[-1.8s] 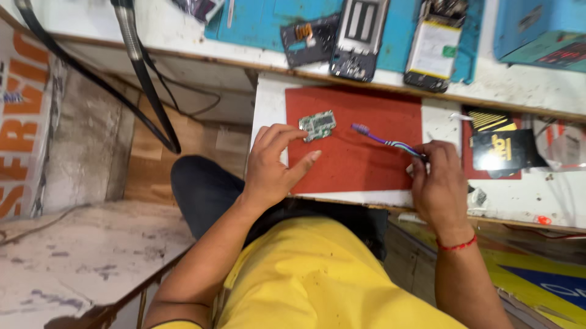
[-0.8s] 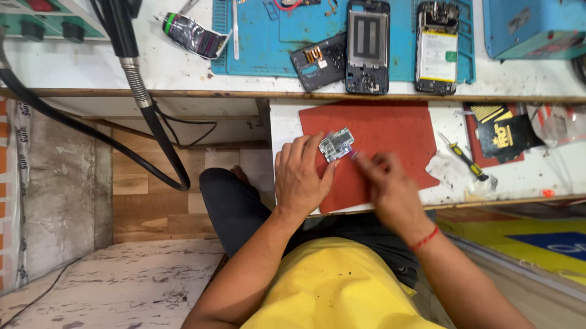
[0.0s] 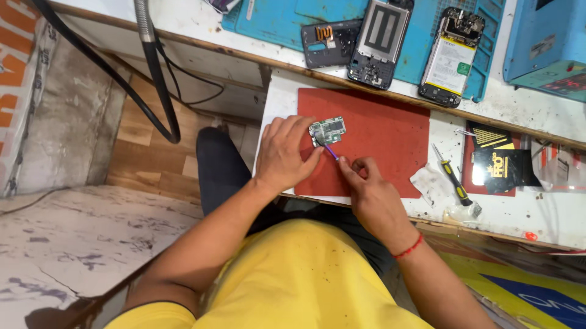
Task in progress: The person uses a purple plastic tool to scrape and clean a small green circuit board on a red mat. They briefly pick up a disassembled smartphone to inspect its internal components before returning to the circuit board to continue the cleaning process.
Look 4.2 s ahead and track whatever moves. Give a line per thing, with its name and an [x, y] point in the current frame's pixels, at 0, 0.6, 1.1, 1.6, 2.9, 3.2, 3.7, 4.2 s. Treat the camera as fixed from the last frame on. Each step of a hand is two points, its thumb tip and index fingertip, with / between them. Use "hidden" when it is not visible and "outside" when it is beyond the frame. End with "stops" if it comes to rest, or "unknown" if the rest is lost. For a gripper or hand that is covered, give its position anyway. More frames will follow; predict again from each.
purple toothbrush: [332, 153] [338, 153] [331, 145] [329, 153] [356, 147] [333, 155] [333, 149] [346, 143]
small green circuit board: [328, 132] [330, 134] [329, 130] [332, 134] [334, 150] [335, 138] stops
left hand: [319, 149]/[312, 119] [325, 151]/[318, 124] [319, 148]/[311, 121] [319, 152]/[314, 128] [327, 166]/[320, 141] [326, 157]/[320, 131] [321, 149]/[317, 123] [321, 150]/[316, 125]
right hand: [358, 187]/[341, 160] [374, 183]/[350, 158] [362, 176]/[340, 150] [354, 186]/[335, 158] [372, 185]/[353, 155] [367, 185]/[348, 155] [361, 182]/[344, 151] [368, 170]/[351, 141]

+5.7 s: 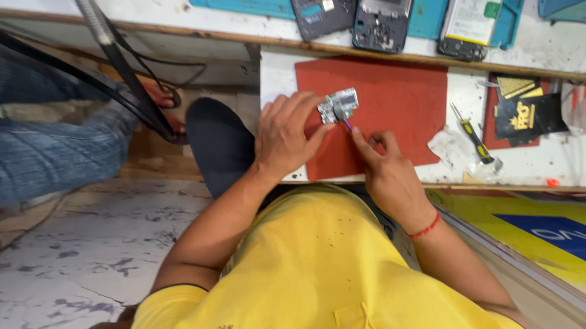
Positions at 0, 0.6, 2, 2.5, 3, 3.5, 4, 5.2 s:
purple toothbrush: [348, 124] [355, 106] [346, 114] [356, 109] [364, 99] [364, 102] [361, 106] [345, 121]
left hand: [327, 129]/[321, 100] [329, 127]/[321, 100] outside [343, 128]/[332, 94] [332, 127]/[323, 99] stops
right hand: [375, 161]/[359, 128] [374, 151]/[349, 121] [363, 142]/[353, 120] [372, 149]/[357, 120] [381, 142]/[365, 111] [375, 146]/[361, 117] [383, 150]/[365, 115] [376, 147]/[356, 116]

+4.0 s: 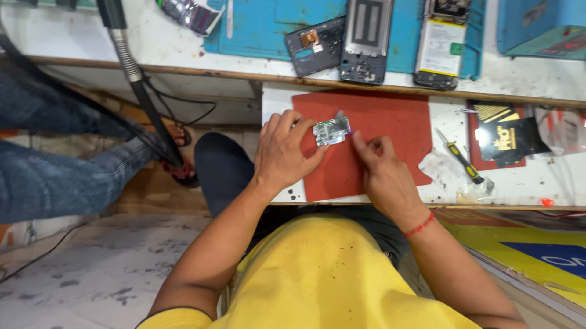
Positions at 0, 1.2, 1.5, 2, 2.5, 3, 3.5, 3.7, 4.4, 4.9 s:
purple toothbrush: [349, 131] [335, 144] [344, 125] [327, 125] [343, 155] [341, 153] [336, 153] [333, 155] [333, 149] [336, 147]
right hand: [371, 170]/[353, 139] [364, 167]/[344, 139] [364, 160]/[345, 135] [362, 167]/[341, 138] [368, 180]/[349, 149] [367, 181]/[354, 149] [363, 178]/[347, 147] [366, 182]/[347, 149] [362, 183]/[347, 150] [364, 174]/[344, 144]

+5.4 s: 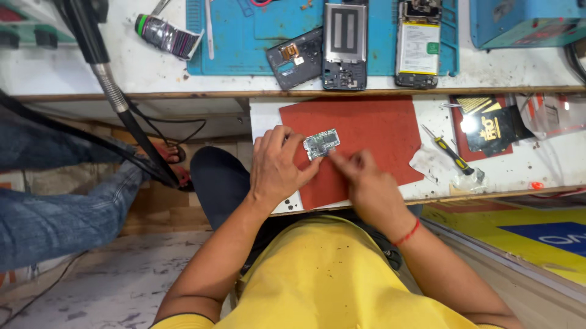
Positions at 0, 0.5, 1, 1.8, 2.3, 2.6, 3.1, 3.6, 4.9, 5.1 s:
purple toothbrush: [327, 152] [332, 143] [402, 119] [324, 146] [321, 154] [336, 143] [337, 130] [358, 157] [352, 136] [338, 127]
small green circuit board: [321, 143] [320, 144] [320, 144] [320, 133] [320, 138] [321, 138] [321, 138] [320, 139] [323, 130] [321, 132]
right hand: [355, 177]/[331, 150] [355, 178]/[334, 150] [405, 150]/[391, 121] [357, 167]/[334, 142] [355, 169]/[334, 145] [360, 166]/[336, 142] [359, 166]/[336, 141] [360, 183]/[353, 164] [358, 149]/[354, 124] [362, 163]/[342, 129]

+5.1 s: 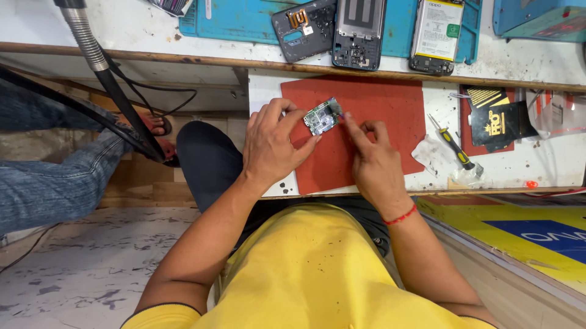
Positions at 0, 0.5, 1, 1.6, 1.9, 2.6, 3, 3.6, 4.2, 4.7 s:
purple toothbrush: [342, 112] [339, 104] [329, 123] [338, 109] [341, 121] [344, 108] [324, 128] [426, 163] stops
small green circuit board: [323, 116] [321, 117] [323, 119] [321, 115] [324, 119] [325, 118] [322, 116] [320, 115] [315, 107] [315, 107]
opened smartphone with yellow-edged battery: [438, 30] [438, 30] [438, 30] [438, 30] [438, 30] [438, 30] [438, 30] [438, 30] [440, 49] [350, 164]
left hand: [315, 140]/[304, 115] [314, 140]/[302, 119] [317, 142]/[304, 116] [318, 138]/[305, 113] [319, 142]/[307, 117] [319, 142]/[306, 119] [315, 141]/[302, 116] [310, 133]/[303, 112] [316, 144]/[307, 127] [340, 174]/[342, 164]
right hand: [363, 152]/[346, 116] [356, 141]/[336, 112] [353, 148]/[335, 119] [357, 143]/[339, 115] [358, 152]/[338, 125] [361, 143]/[341, 115] [352, 154]/[331, 125] [428, 90]/[482, 62] [409, 99]/[467, 51] [364, 169]/[367, 160]

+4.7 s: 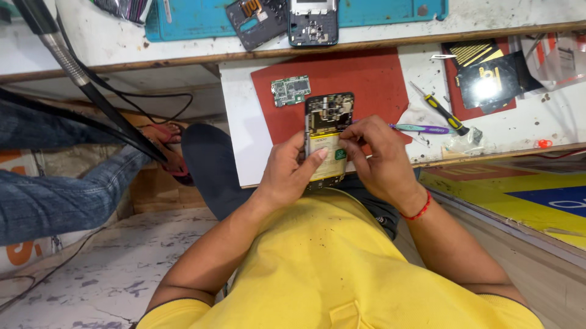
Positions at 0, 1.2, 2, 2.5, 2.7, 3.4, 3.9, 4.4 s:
opened smartphone with yellow-edged battery: [328, 140] [327, 151] [337, 153] [337, 154] [333, 160] [319, 130] [308, 136] [303, 127]
red charging cable: outside outside outside outside outside outside [488, 161] [465, 186]
left hand: [322, 151]/[326, 141] [326, 159]/[323, 152] [330, 162]/[331, 154] [328, 166]/[332, 157] [327, 170]/[334, 158] [320, 151]/[321, 134] [313, 153]/[318, 137] [326, 160]/[316, 126]
right hand: [345, 144]/[346, 134] [344, 145]/[350, 137] [353, 139]/[351, 123] [358, 141]/[357, 119] [496, 84]/[506, 69] [555, 140]/[541, 151] [415, 209]/[409, 212] [389, 192]/[396, 187]

